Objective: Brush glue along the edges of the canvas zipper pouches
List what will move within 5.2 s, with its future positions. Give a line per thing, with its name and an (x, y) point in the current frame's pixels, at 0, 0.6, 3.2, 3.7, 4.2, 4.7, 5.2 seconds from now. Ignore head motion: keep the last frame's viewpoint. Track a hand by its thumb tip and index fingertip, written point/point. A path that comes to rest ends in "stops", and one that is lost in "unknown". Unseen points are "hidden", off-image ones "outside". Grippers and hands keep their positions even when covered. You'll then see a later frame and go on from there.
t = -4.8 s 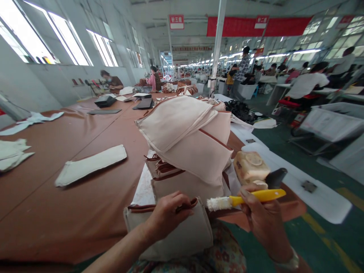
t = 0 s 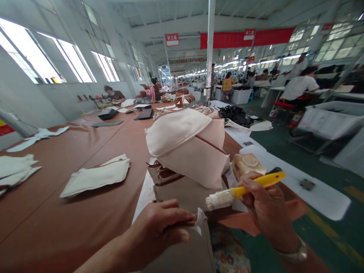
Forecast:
yellow-handled glue brush: (245, 190) (250, 234) hidden (302, 201) (281, 201) (261, 200) (223, 179)
cream canvas zipper pouch: (182, 250) (164, 218) (178, 193) (177, 191) (176, 192) (176, 194) (176, 196)
left hand: (190, 237)/(193, 227) (174, 250)/(186, 230) (203, 197)/(204, 190) (203, 185)/(203, 187) (194, 190)/(198, 191) (197, 185)/(196, 185) (196, 191)/(199, 192)
right hand: (241, 178)/(242, 184) (242, 222)/(239, 233) unknown

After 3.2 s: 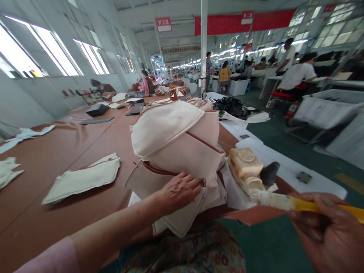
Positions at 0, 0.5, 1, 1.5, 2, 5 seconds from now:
yellow-handled glue brush: hidden (307, 207) (282, 207) (259, 207) (217, 181) hidden
cream canvas zipper pouch: (168, 199) (167, 196) (164, 199) (164, 200) (164, 204) (102, 184)
left hand: (196, 200)/(197, 192) (196, 186)/(196, 188) (185, 194)/(190, 195) (190, 188)/(188, 187) (187, 195)/(192, 196) (172, 99)/(164, 103)

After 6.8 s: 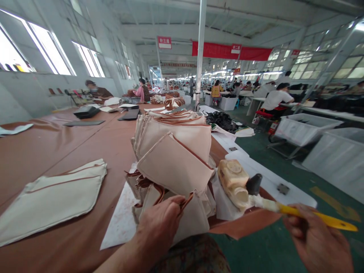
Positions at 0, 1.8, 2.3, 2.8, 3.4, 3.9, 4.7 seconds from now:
yellow-handled glue brush: (299, 212) (250, 223) (267, 215) (281, 209) (226, 202) (216, 199) (223, 204)
cream canvas zipper pouch: (179, 220) (183, 238) outside (140, 244) (143, 245) (154, 264) (151, 258)
left hand: (175, 213)/(178, 217) (190, 229)/(186, 224) outside/(224, 255) (122, 222)/(133, 224) (166, 204)/(168, 205) (174, 231)/(176, 234) (172, 241)/(169, 243)
right hand: (292, 205)/(295, 210) (239, 211)/(239, 218) unknown

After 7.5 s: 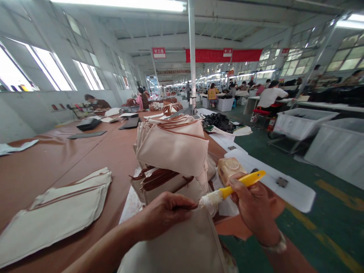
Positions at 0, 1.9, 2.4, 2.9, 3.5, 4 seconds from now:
yellow-handled glue brush: (233, 189) (287, 202) (241, 201) (220, 196) (214, 196) (216, 213)
cream canvas zipper pouch: (173, 246) (142, 260) (162, 232) (165, 242) (166, 252) (167, 261)
left hand: (196, 217)/(201, 216) (154, 219)/(147, 221) (184, 195)/(182, 192) (186, 208)/(189, 212) (187, 217)/(189, 223) (189, 236)/(183, 235)
right hand: (235, 180)/(233, 187) (281, 195)/(277, 196) (241, 193)/(245, 204) (216, 189)/(216, 196) (211, 192)/(211, 198) (215, 206)/(214, 215)

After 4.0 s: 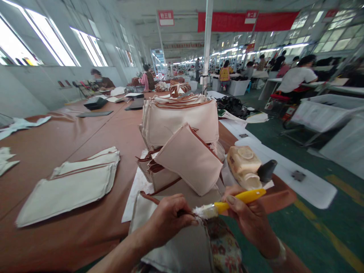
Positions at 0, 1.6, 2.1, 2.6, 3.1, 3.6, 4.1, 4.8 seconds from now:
yellow-handled glue brush: (229, 204) (281, 187) (308, 193) (278, 189) (291, 200) (286, 182) (260, 184) (288, 192)
cream canvas zipper pouch: (173, 243) (71, 199) stops
cream canvas zipper pouch: (189, 158) (187, 158) (189, 156) (204, 203) (180, 200) (202, 216) (202, 220) (193, 220)
left hand: (196, 221)/(189, 220) (216, 162)/(214, 154) (217, 155)/(218, 155) (191, 170)/(188, 175) (193, 170)/(190, 177) (205, 193)/(211, 190) (205, 202)/(212, 198) (193, 209)/(203, 207)
right hand: (228, 197)/(226, 205) (289, 179)/(277, 181) (296, 187)/(290, 188) (269, 188)/(262, 184) (282, 197)/(276, 191) (283, 173)/(279, 175) (257, 171)/(254, 175) (270, 182)/(267, 187)

